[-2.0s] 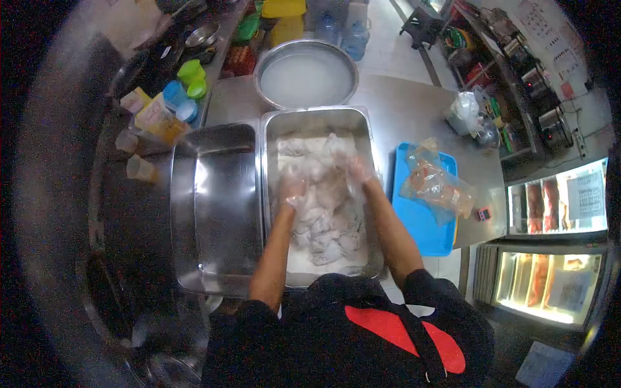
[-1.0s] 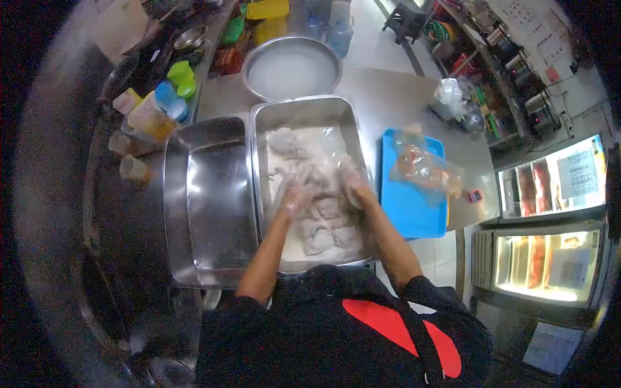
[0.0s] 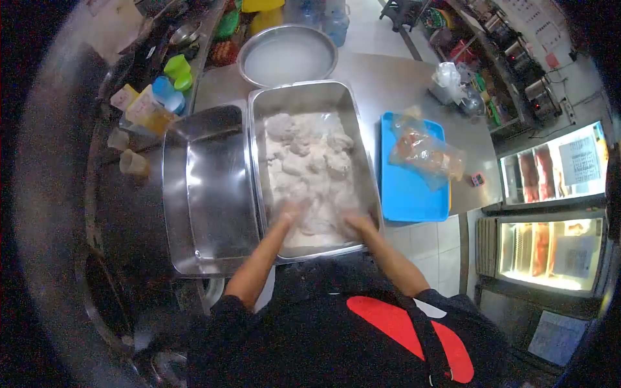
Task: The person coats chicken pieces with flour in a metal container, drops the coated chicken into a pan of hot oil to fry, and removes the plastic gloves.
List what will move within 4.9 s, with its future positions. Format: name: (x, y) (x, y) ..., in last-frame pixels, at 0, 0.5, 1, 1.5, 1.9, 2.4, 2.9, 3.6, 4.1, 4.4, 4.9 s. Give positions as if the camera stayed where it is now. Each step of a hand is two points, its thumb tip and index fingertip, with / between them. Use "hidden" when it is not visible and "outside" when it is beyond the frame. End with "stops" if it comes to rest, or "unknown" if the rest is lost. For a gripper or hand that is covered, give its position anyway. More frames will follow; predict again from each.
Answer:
pile of floured chicken pieces: (318, 184) (307, 165) (304, 173) (311, 180) (312, 184) (314, 190) (308, 184) (315, 185) (309, 186) (312, 184) (319, 192)
left hand: (316, 212)/(298, 191) (304, 194)/(294, 184) (286, 167)/(288, 173) (308, 186)/(305, 174) (294, 204)/(290, 199) (293, 191)/(301, 188) (295, 210)/(297, 206) (316, 188)/(320, 183) (330, 199)/(323, 199) (337, 206)/(329, 202) (293, 191)/(302, 195)
right hand: (338, 210)/(339, 205) (327, 170)/(329, 156) (306, 141)/(296, 133) (332, 190)/(328, 177) (315, 154)/(317, 147) (320, 193)/(318, 182) (318, 190)/(316, 175) (326, 189)/(338, 192) (315, 173)/(318, 161) (312, 156)/(314, 139) (302, 179)/(296, 171)

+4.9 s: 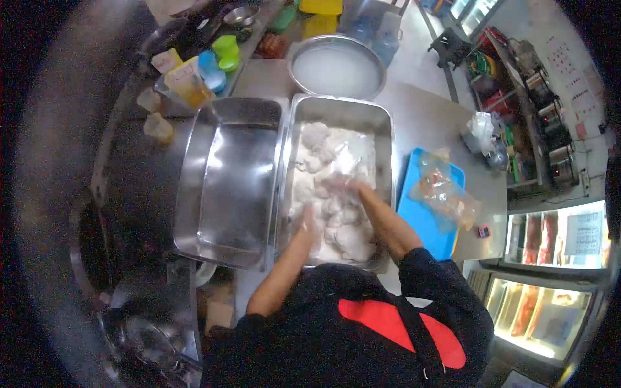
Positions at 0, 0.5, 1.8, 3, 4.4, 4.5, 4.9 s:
pile of floured chicken pieces: (337, 209) (332, 206) (347, 222) (337, 207) (339, 203) (338, 206) (336, 198)
left hand: (313, 202)/(319, 207) (299, 216)/(311, 215) (335, 221)/(325, 219) (334, 214)/(332, 218) (319, 201)/(310, 200) (324, 206)/(311, 196) (334, 212)/(330, 205)
right hand: (323, 192)/(320, 182) (348, 172)/(347, 161) (365, 219)/(367, 212) (350, 210)/(346, 210) (362, 201)/(358, 204) (360, 218)/(359, 217) (347, 209)/(342, 204)

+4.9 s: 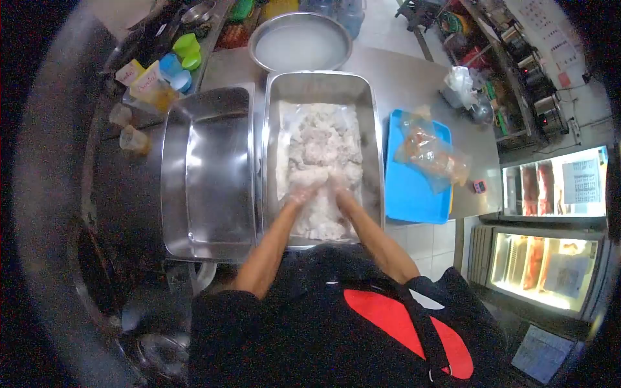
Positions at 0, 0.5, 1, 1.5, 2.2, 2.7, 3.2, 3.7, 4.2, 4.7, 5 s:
floured chicken piece: hidden hidden hidden hidden hidden hidden hidden hidden (300, 204) (307, 226) (318, 222)
left hand: (321, 187)/(316, 181) (312, 164)/(289, 147) (301, 168)/(291, 162) (328, 200)/(321, 193) (316, 170)/(303, 159) (302, 167)/(296, 166) (307, 177)/(300, 174) (320, 195)/(309, 185) (304, 202)/(299, 199) (303, 221)/(288, 214) (332, 221)/(321, 213)
right hand: (332, 182)/(327, 178) (331, 135)/(327, 131) (332, 170)/(327, 166) (318, 159)/(322, 151) (346, 183)/(349, 181) (343, 215)/(354, 200) (340, 220)/(348, 214) (340, 193)/(341, 189) (345, 210)/(345, 201) (344, 202)/(345, 188) (346, 207)/(343, 194)

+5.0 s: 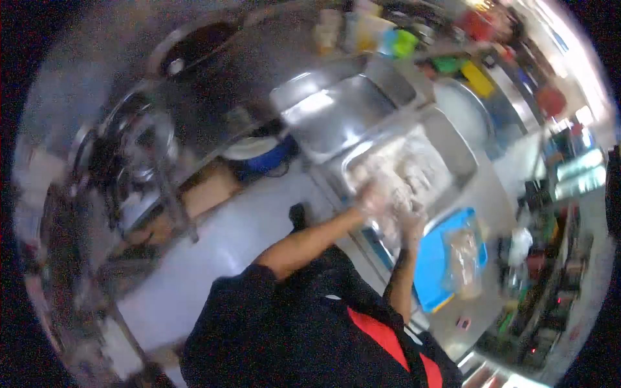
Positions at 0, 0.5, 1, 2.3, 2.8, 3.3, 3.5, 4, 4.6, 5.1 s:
floured chicken piece: (380, 192) (197, 133) (53, 165) hidden hidden hidden hidden hidden hidden hidden
floured chicken piece: (406, 209) (313, 150) (73, 151) hidden hidden hidden hidden hidden hidden hidden
floured chicken piece: hidden hidden hidden hidden hidden (377, 168) (382, 169) (387, 179) (410, 180) (354, 106)
floured chicken piece: hidden hidden hidden hidden hidden (417, 200) (414, 205) (407, 209) (419, 193) (372, 137)
left hand: (388, 202)/(388, 189) (210, 142)/(210, 136) (59, 173)/(57, 167) (69, 124)/(69, 118) (318, 118)/(315, 111) (380, 169)/(379, 167) (379, 169)/(379, 167) (386, 180)/(378, 175) (412, 179)/(411, 183) (344, 93)/(347, 97)
right hand: (403, 206)/(408, 200) (319, 148)/(333, 132) (68, 134)/(70, 134) (100, 93)/(110, 79) (414, 152)/(418, 152) (419, 194)/(424, 198) (414, 205)/(419, 205) (417, 205)/(418, 202) (423, 194)/(416, 194) (376, 130)/(388, 130)

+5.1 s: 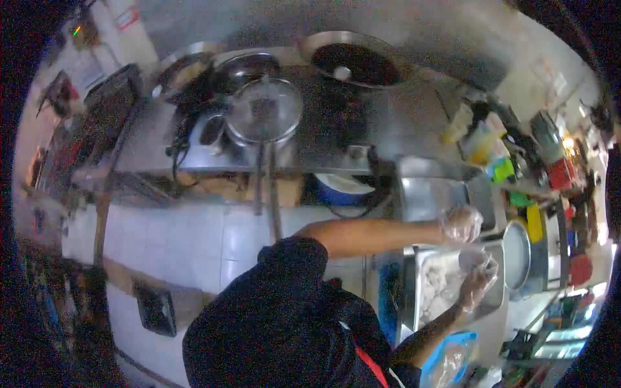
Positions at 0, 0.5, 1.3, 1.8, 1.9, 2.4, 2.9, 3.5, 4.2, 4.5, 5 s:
floured chicken piece: (471, 225) (215, 60) (165, 63) hidden hidden hidden hidden hidden hidden hidden hidden
floured chicken piece: (474, 259) (261, 65) (197, 64) hidden hidden hidden hidden hidden hidden hidden hidden
floured chicken piece: hidden hidden hidden hidden hidden hidden (453, 267) (453, 296) (395, 115) (196, 56) (168, 70)
floured chicken piece: hidden hidden hidden hidden hidden hidden (477, 302) (460, 308) (409, 180) (230, 61) (186, 68)
left hand: (469, 210)/(470, 216) (219, 69)/(222, 70) (171, 60)/(170, 63) (264, 29)/(267, 25) (323, 52)/(324, 48) (457, 270)/(456, 262) (455, 271)/(457, 262) (453, 298)/(451, 292) (394, 123)/(389, 128) (200, 58)/(203, 52) (177, 66)/(177, 68)
right hand: (482, 258)/(484, 259) (265, 56)/(274, 44) (196, 55)/(200, 53) (348, 69)/(356, 72) (410, 123)/(418, 130) (457, 280)/(459, 283) (480, 305)/(480, 298) (464, 309)/(467, 307) (404, 180)/(420, 171) (230, 66)/(233, 54) (182, 65)/(188, 63)

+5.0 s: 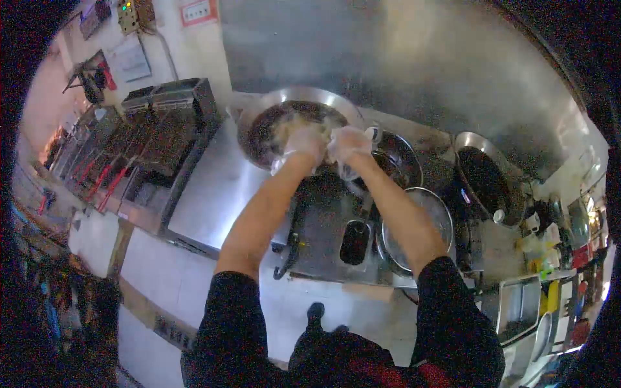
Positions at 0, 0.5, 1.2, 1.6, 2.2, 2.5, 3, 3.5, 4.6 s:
floured chicken piece: hidden hidden hidden hidden (504, 355) (500, 356) (493, 365) (514, 355) (266, 339)
floured chicken piece: hidden hidden hidden hidden (494, 378) (490, 378) (499, 378) (509, 385) (291, 222)
left hand: (321, 133)/(316, 133) (406, 123)/(406, 113) (525, 349)/(523, 345) (506, 358)/(508, 352) (503, 357)/(505, 352) (506, 354)/(506, 349) (498, 362)/(496, 362) (515, 365)/(515, 364) (273, 344)/(263, 333)
right hand: (333, 138)/(340, 135) (458, 175)/(457, 170) (517, 361)/(515, 362) (506, 363)/(507, 365) (494, 379)/(494, 380) (491, 380)/(489, 382) (499, 380)/(497, 381) (511, 385)/(512, 383) (285, 223)/(294, 216)

